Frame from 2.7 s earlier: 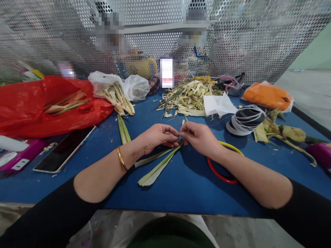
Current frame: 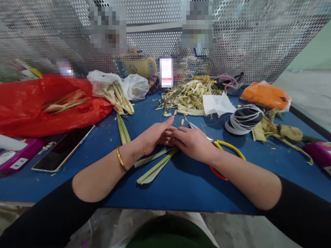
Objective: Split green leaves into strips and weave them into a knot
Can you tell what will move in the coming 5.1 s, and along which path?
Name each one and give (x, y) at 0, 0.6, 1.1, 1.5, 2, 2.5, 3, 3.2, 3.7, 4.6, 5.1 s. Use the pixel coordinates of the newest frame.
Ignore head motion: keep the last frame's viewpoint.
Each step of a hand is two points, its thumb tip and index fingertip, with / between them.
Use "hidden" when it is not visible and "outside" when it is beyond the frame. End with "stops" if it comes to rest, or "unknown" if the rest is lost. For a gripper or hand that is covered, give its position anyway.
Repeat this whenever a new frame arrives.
left hand: (175, 117)/(182, 133) (180, 137)/(182, 136) (186, 138)/(182, 139) (184, 135)/(180, 136) (184, 136)/(180, 137) (185, 136)/(180, 139) (184, 136)/(180, 138) stops
right hand: (174, 140)/(173, 141) (180, 132)/(181, 136) (179, 131)/(181, 135) (181, 130)/(183, 133) (183, 133)/(180, 134) (188, 133)/(189, 136) (187, 137)/(185, 138) (187, 135)/(186, 138) (189, 135)/(187, 136) (189, 138)/(187, 138) (184, 136)/(181, 134)

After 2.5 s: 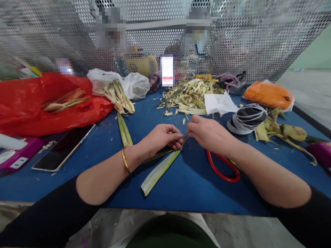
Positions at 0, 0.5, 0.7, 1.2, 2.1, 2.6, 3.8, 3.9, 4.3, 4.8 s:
right hand: (190, 133)/(190, 136) (189, 136)/(186, 138) (188, 135)/(187, 138) (191, 135)/(188, 136) (191, 138)/(188, 138) (186, 136)/(182, 134) (187, 139)/(186, 141) stops

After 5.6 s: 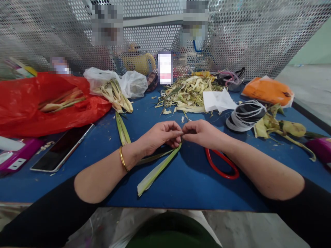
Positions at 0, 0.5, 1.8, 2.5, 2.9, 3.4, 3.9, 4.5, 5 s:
right hand: (184, 137)/(185, 140) (185, 135)/(184, 137) (183, 127)/(185, 129) (179, 129)/(182, 131) (183, 129)/(184, 133) (182, 137)/(182, 139) (184, 136)/(183, 138) (185, 132)/(181, 130) (181, 136)/(177, 131)

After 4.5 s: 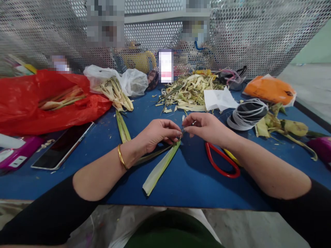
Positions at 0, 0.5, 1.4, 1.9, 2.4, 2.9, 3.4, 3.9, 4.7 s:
green leaf strips: (165, 161) (166, 160) (164, 158) (165, 156) (165, 156) (164, 153) (164, 152) (163, 154) (162, 157)
left hand: (183, 135)/(180, 133) (183, 133)/(180, 131) (179, 129)/(180, 130) (179, 129)/(180, 130) (181, 129)/(180, 131) (172, 128)/(171, 131) (176, 122)/(174, 126) (172, 123)/(171, 126) (175, 126)/(174, 128)
right hand: (186, 131)/(182, 129) (182, 135)/(178, 130) (182, 134)/(178, 133) (184, 130)/(184, 133) (186, 130)/(184, 134) (185, 129)/(186, 133) (180, 131)/(182, 136) (182, 128)/(182, 130) (175, 130)/(180, 136)

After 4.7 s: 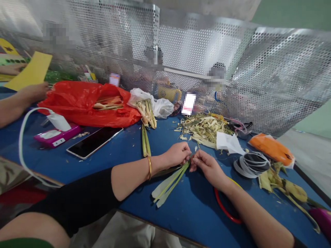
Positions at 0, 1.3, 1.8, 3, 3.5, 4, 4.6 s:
green leaf strips: (174, 178) (180, 174) (175, 168) (176, 167) (175, 166) (171, 155) (166, 148)
red and yellow handled scissors: (224, 193) (224, 193) (224, 193) (224, 193) (224, 193) (221, 182) (223, 175)
left hand: (190, 153)/(189, 155) (206, 165)/(201, 164) (200, 165)/(199, 167) (197, 156)/(194, 157) (198, 154)/(192, 155) (196, 139)/(184, 141) (190, 133)/(183, 137)
right hand: (192, 157)/(194, 163) (200, 153)/(200, 158) (196, 155)/(197, 159) (199, 154)/(199, 159) (196, 161)/(194, 164) (220, 175)/(219, 169) (217, 183)/(212, 165)

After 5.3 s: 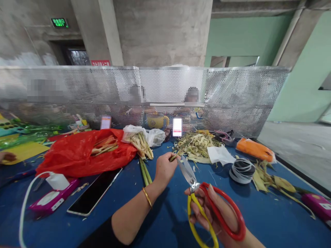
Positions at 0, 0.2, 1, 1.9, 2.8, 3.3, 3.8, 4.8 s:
green leaf strips: (169, 165) (169, 166) (169, 166) (170, 166) (169, 156) (151, 179) (149, 181) (157, 179)
red and yellow handled scissors: (203, 198) (203, 199) (198, 200) (199, 197) (231, 201) (220, 227) (201, 225) (210, 184)
left hand: (179, 157)/(180, 160) (179, 158)/(179, 161) (178, 157)/(178, 161) (177, 160)/(179, 163) (187, 138)/(183, 141) (162, 152)/(164, 151) (157, 153)/(160, 151) (162, 158)/(165, 159)
right hand: (209, 185)/(190, 192) (209, 183)/(190, 192) (204, 187)/(184, 193) (202, 181)/(186, 190) (223, 200)/(220, 193) (226, 233)/(212, 222) (206, 223)/(194, 216) (208, 186)/(201, 182)

